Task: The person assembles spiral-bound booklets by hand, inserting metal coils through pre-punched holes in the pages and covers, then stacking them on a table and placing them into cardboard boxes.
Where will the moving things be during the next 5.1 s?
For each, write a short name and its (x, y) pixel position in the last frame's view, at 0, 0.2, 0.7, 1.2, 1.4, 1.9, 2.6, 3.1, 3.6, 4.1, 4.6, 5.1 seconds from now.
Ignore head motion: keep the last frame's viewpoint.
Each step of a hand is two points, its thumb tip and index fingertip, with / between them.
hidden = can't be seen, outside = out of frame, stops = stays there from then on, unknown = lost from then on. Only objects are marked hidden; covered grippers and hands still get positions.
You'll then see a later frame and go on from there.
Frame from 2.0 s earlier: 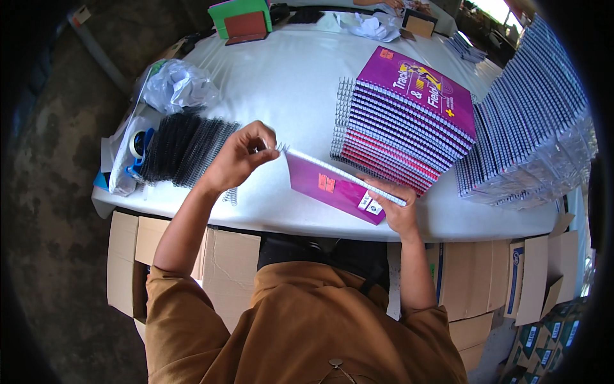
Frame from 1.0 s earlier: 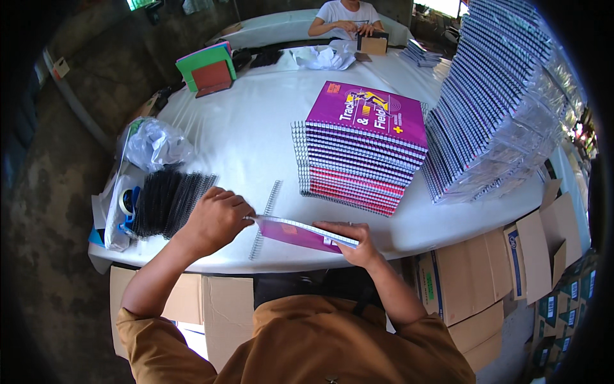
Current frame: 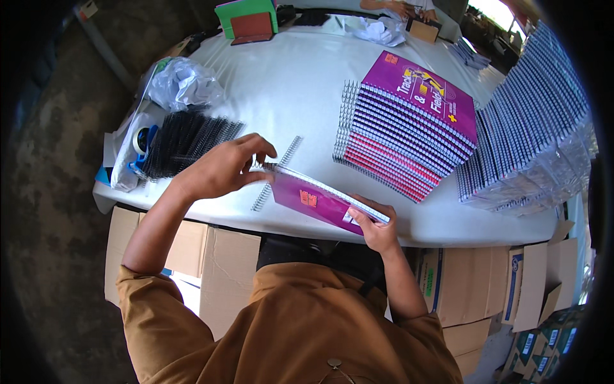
purple Track & Field booklet: (324, 200) (322, 200) (319, 201) (317, 207) (316, 208) (307, 210) (304, 217) (302, 206) (300, 205) (290, 209) (281, 193) (265, 207)
black spiral coil: (261, 166) (263, 168) (268, 165) (260, 170) (263, 170) (244, 166) (261, 181) (268, 169) (270, 171) (290, 193) (293, 185) (256, 187)
left hand: (268, 169)/(268, 164) (266, 173)/(266, 165) (270, 173)/(269, 163) (265, 184)/(266, 168) (270, 180)/(268, 157) (292, 231)/(264, 177) (302, 245)/(264, 186) (317, 254)/(309, 199) (322, 251)/(304, 182) (312, 216)/(272, 164) (341, 264)/(335, 209) (334, 224)/(335, 207)
right hand: (351, 210)/(347, 195) (351, 211)/(347, 197) (351, 212)/(343, 197) (348, 216)/(339, 201) (347, 216)/(340, 202) (337, 222)/(332, 206) (333, 226)/(332, 208) (332, 220)/(330, 204) (330, 215)/(326, 198) (319, 221)/(310, 201) (319, 216)/(318, 191) (314, 216)/(309, 204)

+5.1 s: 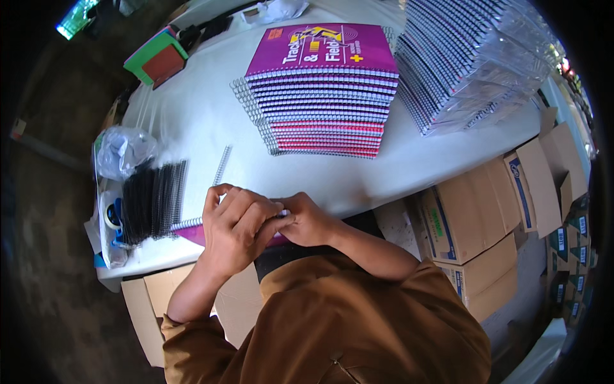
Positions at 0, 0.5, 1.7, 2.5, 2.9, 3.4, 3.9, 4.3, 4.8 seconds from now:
purple Track & Field booklet: (230, 228) outside (337, 45) (307, 59) (305, 67) (329, 98) (355, 125) (339, 82) (333, 59)
stack of purple and red spiral booklets: (321, 99) (321, 99) (321, 99) (325, 99) (326, 96) (340, 105) (348, 138) (334, 112) (329, 105)
left hand: (284, 223)/(274, 208) (243, 42)/(231, 23) (216, 189)/(208, 186) (236, 115)/(257, 111) (264, 100)/(281, 99) (267, 105)/(288, 102) (267, 111)/(294, 104) (261, 114)/(289, 114) (273, 116)/(298, 116)
right hand: (268, 222)/(257, 213) (394, 52)/(418, 36) (381, 144)/(391, 130) (367, 155)/(373, 142) (370, 158)/(370, 143) (383, 161)/(382, 146) (390, 191)/(393, 180) (404, 145)/(392, 132) (397, 126)/(376, 115)

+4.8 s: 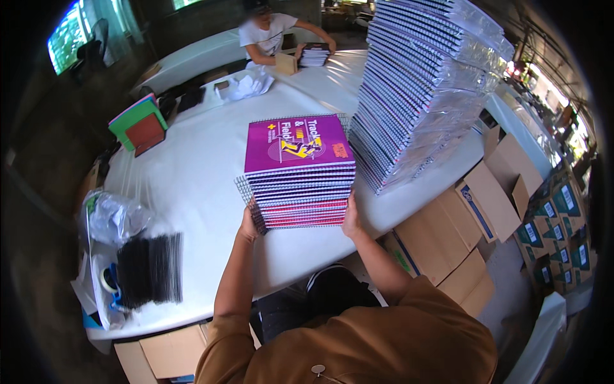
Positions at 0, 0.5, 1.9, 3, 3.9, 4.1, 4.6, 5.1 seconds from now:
purple Track & Field booklet: (297, 142) (288, 170) stops
stack of purple and red spiral booklets: (297, 182) (293, 210) stops
left hand: (251, 194)/(271, 192) (229, 219)/(247, 216) (188, 312)/(179, 308) outside outside outside outside outside
right hand: (352, 191)/(335, 184) (355, 217)/(341, 203) (306, 311)/(276, 324) outside outside outside outside (313, 376)/(293, 381)

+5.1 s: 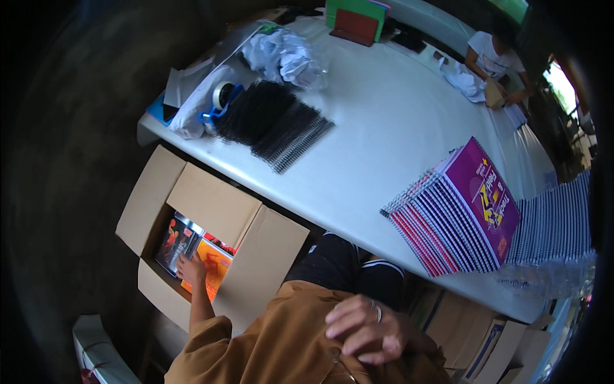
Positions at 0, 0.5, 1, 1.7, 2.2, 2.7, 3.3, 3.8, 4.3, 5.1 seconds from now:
pile of black spiral coils: (272, 123) (272, 123) (274, 122) (303, 138) (297, 134) (288, 134) (288, 134) (276, 124) (272, 115) (272, 115)
blue tape dispenser: (222, 103) (222, 103) (222, 103) (222, 103) (222, 103) (235, 104) (234, 96) stops
white plastic-wrapped bundle: (200, 103) (200, 103) (200, 103) (200, 103) (200, 103) (215, 89) (213, 88) (209, 97) stops
left hand: (197, 250)/(183, 250) (303, 166)/(296, 141) (294, 125)/(285, 96) (293, 142)/(273, 116) (258, 115)/(246, 111) (213, 104)/(181, 98) (205, 93)/(177, 95) (238, 143)/(218, 138) (243, 165)/(232, 155) (259, 235)/(233, 229)
right hand: (360, 355)/(346, 347) (349, 241)/(356, 216) (339, 236)/(344, 213) (317, 207)/(343, 170) (308, 188)/(334, 149) unknown

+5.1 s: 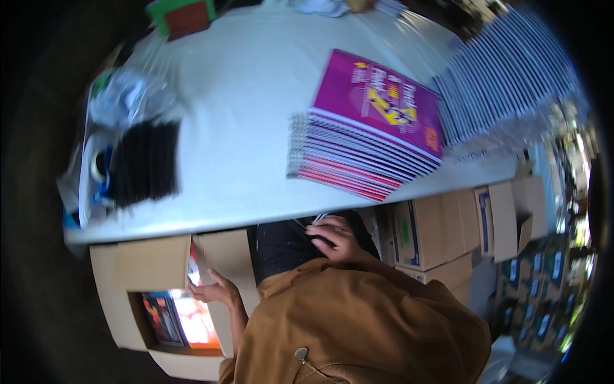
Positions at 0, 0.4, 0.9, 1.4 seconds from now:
open cardboard box of booklets: (178, 298) (164, 267) stops
left hand: (207, 268)/(186, 279) (249, 185)/(239, 175) (234, 139)/(232, 131) (330, 90)/(332, 73)
right hand: (316, 242)/(312, 228) (383, 194)/(388, 183) (369, 188)/(375, 174) (369, 193)/(373, 177)

